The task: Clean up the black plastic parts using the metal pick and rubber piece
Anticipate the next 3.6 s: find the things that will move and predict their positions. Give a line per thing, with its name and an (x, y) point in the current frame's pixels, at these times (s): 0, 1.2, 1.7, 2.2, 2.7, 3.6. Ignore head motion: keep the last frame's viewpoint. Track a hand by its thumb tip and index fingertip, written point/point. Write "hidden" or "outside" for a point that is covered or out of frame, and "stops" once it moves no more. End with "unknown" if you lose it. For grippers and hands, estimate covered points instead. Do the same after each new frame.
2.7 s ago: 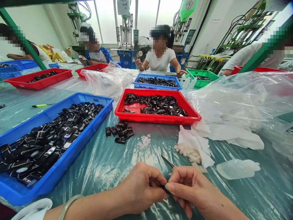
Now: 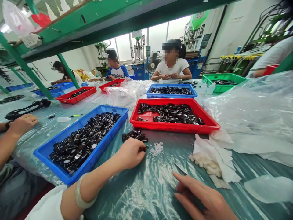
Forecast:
black plastic shell: (143, 149) (174, 178) (174, 180) (174, 180) (174, 178) (169, 169)
metal tweezers: (184, 172) (197, 182) (191, 179) (190, 179) (191, 180) (196, 167)
left hand: (145, 151)/(146, 156) (180, 178)/(177, 190) (179, 174)/(177, 192) (177, 168)/(176, 191) (175, 162)/(178, 190) (173, 161)/(171, 175)
right hand: (181, 193)/(171, 175) (187, 190)/(180, 168) (190, 181)/(188, 183) (190, 182)/(186, 183) (191, 181)/(187, 183) (201, 174)/(206, 187)

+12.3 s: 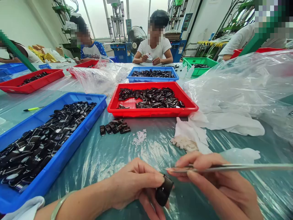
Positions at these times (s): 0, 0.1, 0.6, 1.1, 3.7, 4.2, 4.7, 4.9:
black plastic shell: (164, 190) (164, 190) (167, 196) (171, 207) (169, 203) (168, 196) (164, 190) (165, 189)
metal tweezers: (229, 167) (217, 158) (228, 173) hidden hidden hidden (240, 182) (236, 186)
small white rubber piece: hidden hidden (169, 194) (174, 207) hidden hidden (178, 176) (170, 180)
left hand: (164, 178)/(170, 200) (163, 173)/(168, 200) (168, 206)/(175, 199) outside/(180, 213) (168, 210)/(171, 216) (167, 202)/(170, 210) (168, 195)/(174, 198) (168, 196)/(176, 192)
right hand: (191, 174)/(194, 172) (190, 166)/(190, 162) (191, 186)/(199, 178) unknown

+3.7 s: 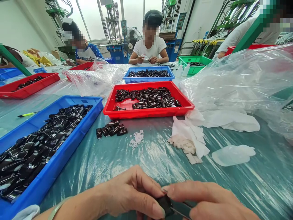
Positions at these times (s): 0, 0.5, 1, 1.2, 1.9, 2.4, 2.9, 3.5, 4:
black plastic shell: (165, 205) (165, 199) (160, 193) (161, 192) (160, 183) (162, 186) stops
metal tweezers: hidden hidden (233, 182) (229, 186) (192, 152) (187, 154) (182, 155) (181, 155) (187, 153)
small white rubber piece: hidden hidden (173, 178) (165, 183) hidden hidden hidden hidden hidden
left hand: (164, 214)/(168, 219) (162, 205)/(167, 213) (163, 198)/(170, 201) (163, 200)/(172, 194) (161, 173)/(171, 183) (164, 209)/(175, 190) (165, 206)/(176, 181) (167, 208)/(177, 181) (170, 208)/(174, 188)

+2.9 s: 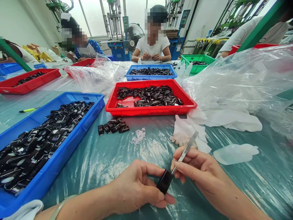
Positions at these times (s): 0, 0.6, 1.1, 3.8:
metal tweezers: (185, 153) (185, 152) (191, 150) (176, 165)
left hand: (169, 202)/(178, 178) (170, 203)/(180, 177) (173, 203)/(177, 184) (172, 202)/(182, 186)
right hand: (172, 160)/(172, 160) (172, 161)/(173, 162) (180, 155)/(179, 154) (176, 178)/(175, 176)

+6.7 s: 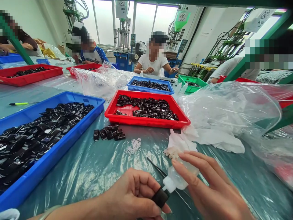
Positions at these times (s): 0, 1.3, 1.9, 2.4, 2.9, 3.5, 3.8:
black plastic shell: (160, 198) (161, 201) (162, 204) (163, 204) (163, 205) stops
translucent squeeze bottle: (181, 174) (184, 179) (186, 181) (185, 180) (183, 179) (184, 182) (186, 183)
left hand: (165, 215)/(165, 201) (165, 217)/(168, 205) (167, 219)/(169, 210) outside/(168, 212) outside/(169, 210) outside/(168, 209) outside/(168, 211)
right hand: (191, 173)/(173, 164) (193, 180)/(176, 170) (196, 190)/(175, 174) (198, 188)/(176, 177) (194, 190)/(177, 171) (197, 184)/(177, 172) (196, 186)/(177, 173)

